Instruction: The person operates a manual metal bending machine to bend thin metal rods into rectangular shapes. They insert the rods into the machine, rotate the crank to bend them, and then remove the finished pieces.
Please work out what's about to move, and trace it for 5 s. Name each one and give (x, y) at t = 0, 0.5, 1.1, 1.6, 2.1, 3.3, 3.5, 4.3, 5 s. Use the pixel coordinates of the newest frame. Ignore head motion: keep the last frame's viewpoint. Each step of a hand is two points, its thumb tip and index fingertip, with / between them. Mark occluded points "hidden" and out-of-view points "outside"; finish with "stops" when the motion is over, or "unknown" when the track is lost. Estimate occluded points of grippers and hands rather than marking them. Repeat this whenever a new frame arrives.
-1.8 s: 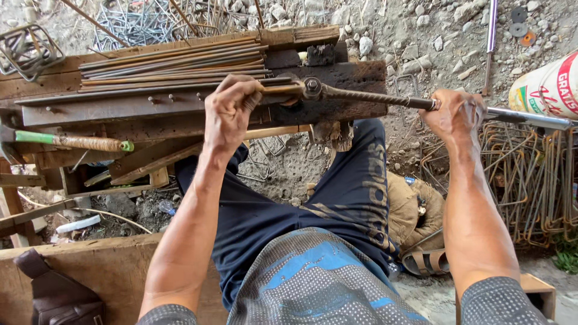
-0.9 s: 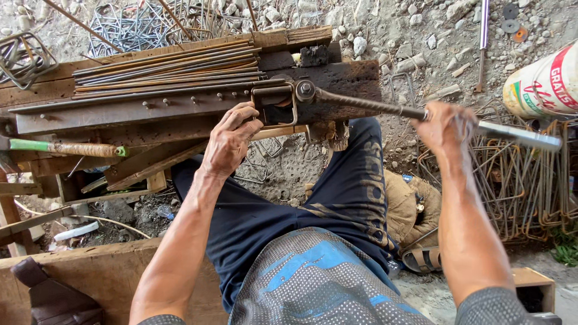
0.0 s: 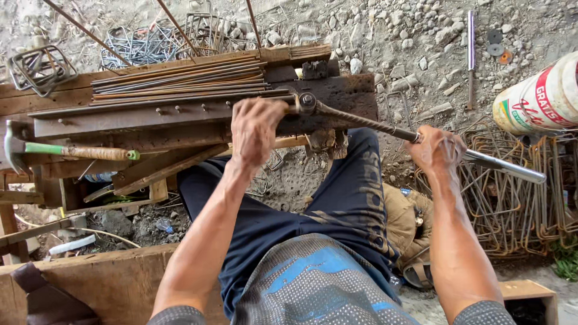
long metal bender lever: (413, 137) (412, 131) (415, 136) (428, 137) (434, 139) (432, 137) (433, 139) (427, 133) (415, 132)
rectangular bent metal stirrup: (278, 107) (261, 113) (102, 132) outside outside outside outside outside outside
left hand: (278, 110)/(284, 107) (260, 133)/(267, 130) (101, 147)/(95, 143) outside outside outside outside outside (181, 67)/(179, 56)
right hand: (409, 135)/(420, 146) (402, 131)/(420, 140) (404, 136)/(425, 149) (423, 141)/(437, 154) (430, 145)/(443, 154) (427, 139)/(440, 153) (429, 143)/(439, 152) (420, 139)/(434, 145) (405, 131)/(419, 140)

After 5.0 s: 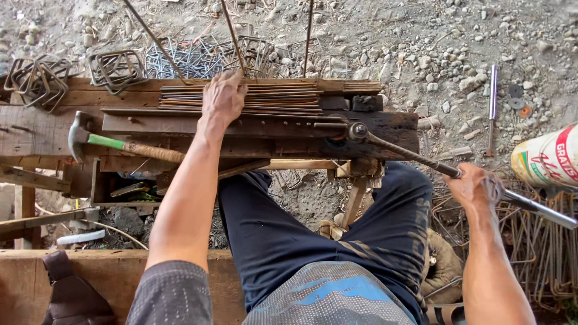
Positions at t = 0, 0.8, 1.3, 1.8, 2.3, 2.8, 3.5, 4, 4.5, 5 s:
long metal bender lever: (452, 172) (451, 168) (452, 164) (445, 152) (422, 71) stops
thin rusty metal rod: hidden (240, 93) (248, 89) (313, 110) (364, 168) (421, 162) (392, 153) (332, 151) (296, 152) (281, 116)
left hand: (244, 85)/(242, 75) (247, 95)/(243, 89) (249, 87)/(257, 82) (310, 118)/(314, 106) (347, 159)/(351, 152) (352, 178)/(355, 172) (387, 203)/(389, 200) (354, 184)/(360, 170) (305, 154)/(303, 155) (282, 119)/(282, 118)
right hand: (441, 169)/(453, 179) (441, 168)/(453, 176) (442, 159)/(455, 168) (426, 165)/(434, 148) (379, 204)/(371, 202) (417, 185)/(413, 184) (388, 167)/(379, 163) (382, 193)/(369, 195) (382, 168)/(382, 169) (359, 121)/(359, 125)

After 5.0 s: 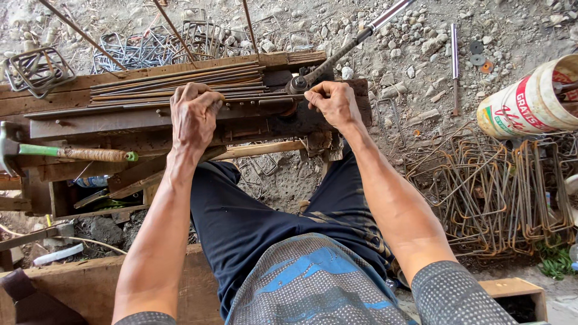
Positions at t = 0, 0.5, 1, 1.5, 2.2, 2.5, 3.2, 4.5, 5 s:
long metal bender lever: (364, 35) (364, 35) (364, 35) (364, 35) (364, 35) (364, 35) (364, 35) (382, 44) (410, 110)
right hand: (305, 94)/(306, 99) (310, 94)/(311, 95) (301, 96)/(304, 95) (300, 96)/(303, 98) (304, 96)/(306, 97) (305, 96)/(307, 95) (303, 96)/(306, 95) (387, 47)/(397, 47) (403, 116)/(432, 126)

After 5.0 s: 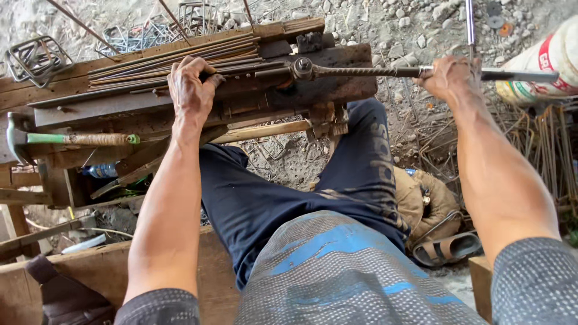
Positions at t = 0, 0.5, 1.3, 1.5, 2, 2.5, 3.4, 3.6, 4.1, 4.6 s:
long metal bender lever: (417, 71) (413, 142) (425, 63) outside outside outside outside outside outside outside
thin rusty metal rod: (215, 80) (219, 76) (212, 75) (242, 82) (336, 91) (398, 95) (286, 68) (289, 69) (289, 69) (302, 66)
left hand: (222, 77)/(213, 74) (221, 79)/(216, 74) (212, 77)/(211, 82) (244, 86)/(246, 90) (316, 112)/(318, 105) (274, 128)/(279, 121) (250, 81)/(248, 70) (257, 82)/(257, 74) (259, 84)/(255, 73) (256, 80)/(254, 72)
right hand: (411, 81)/(443, 89) (415, 148)/(421, 154) (405, 86)/(421, 52) (359, 91)/(358, 78) (354, 114)/(348, 115) (399, 95)/(395, 92) (365, 51)/(363, 55) (364, 55)/(361, 58) (365, 55)/(362, 54) (360, 25)/(346, 9)

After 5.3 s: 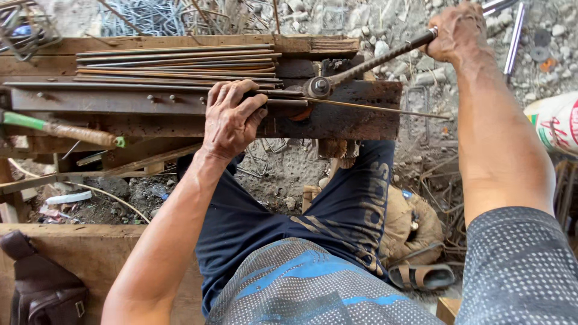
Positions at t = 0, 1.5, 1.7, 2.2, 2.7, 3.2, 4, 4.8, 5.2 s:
long metal bender lever: (428, 36) (431, 188) (433, 170) (431, 167) (435, 162) (435, 170) (436, 165) (444, 148) (444, 147)
thin rusty metal rod: (336, 103) (307, 158) (304, 166) (304, 166) (304, 166) (304, 166) (307, 169) (271, 181) (279, 177)
left hand: (267, 108)/(267, 98) (299, 207)/(303, 185) outside/(349, 278) (437, 284)/(445, 251) (442, 279)/(463, 246) (363, 247)/(385, 213) (307, 209)/(313, 198) (278, 232)/(281, 228) (286, 230)/(289, 227)
right hand: (423, 45)/(442, 45) (421, 184)/(436, 192) (424, 169)/(438, 178) (427, 161)/(442, 176) (428, 164)/(443, 176) (426, 166)/(443, 179) (431, 167)/(442, 177) (435, 152)/(450, 157) (432, 152)/(450, 147)

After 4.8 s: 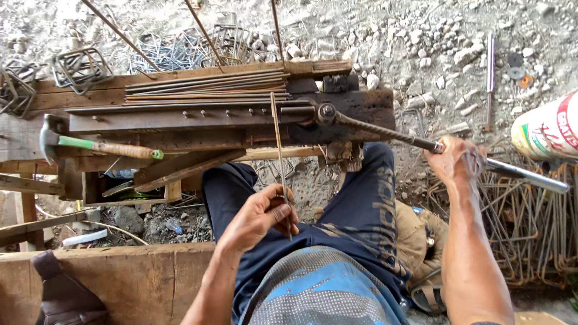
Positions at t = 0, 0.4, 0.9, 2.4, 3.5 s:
long metal bender lever: (432, 146) (432, 146) (395, 52) stops
thin rusty metal rod: (282, 164) (289, 161) (291, 154) (318, 108) (331, 107)
left hand: (290, 208)/(293, 205) (298, 205)/(300, 203) (307, 205)/(310, 197) (280, 131)/(278, 115) (285, 145)/(279, 108)
right hand: (424, 149)/(438, 152) (421, 150)/(436, 144) (371, 151)/(374, 137) (345, 107)/(346, 114) (352, 83)/(352, 79)

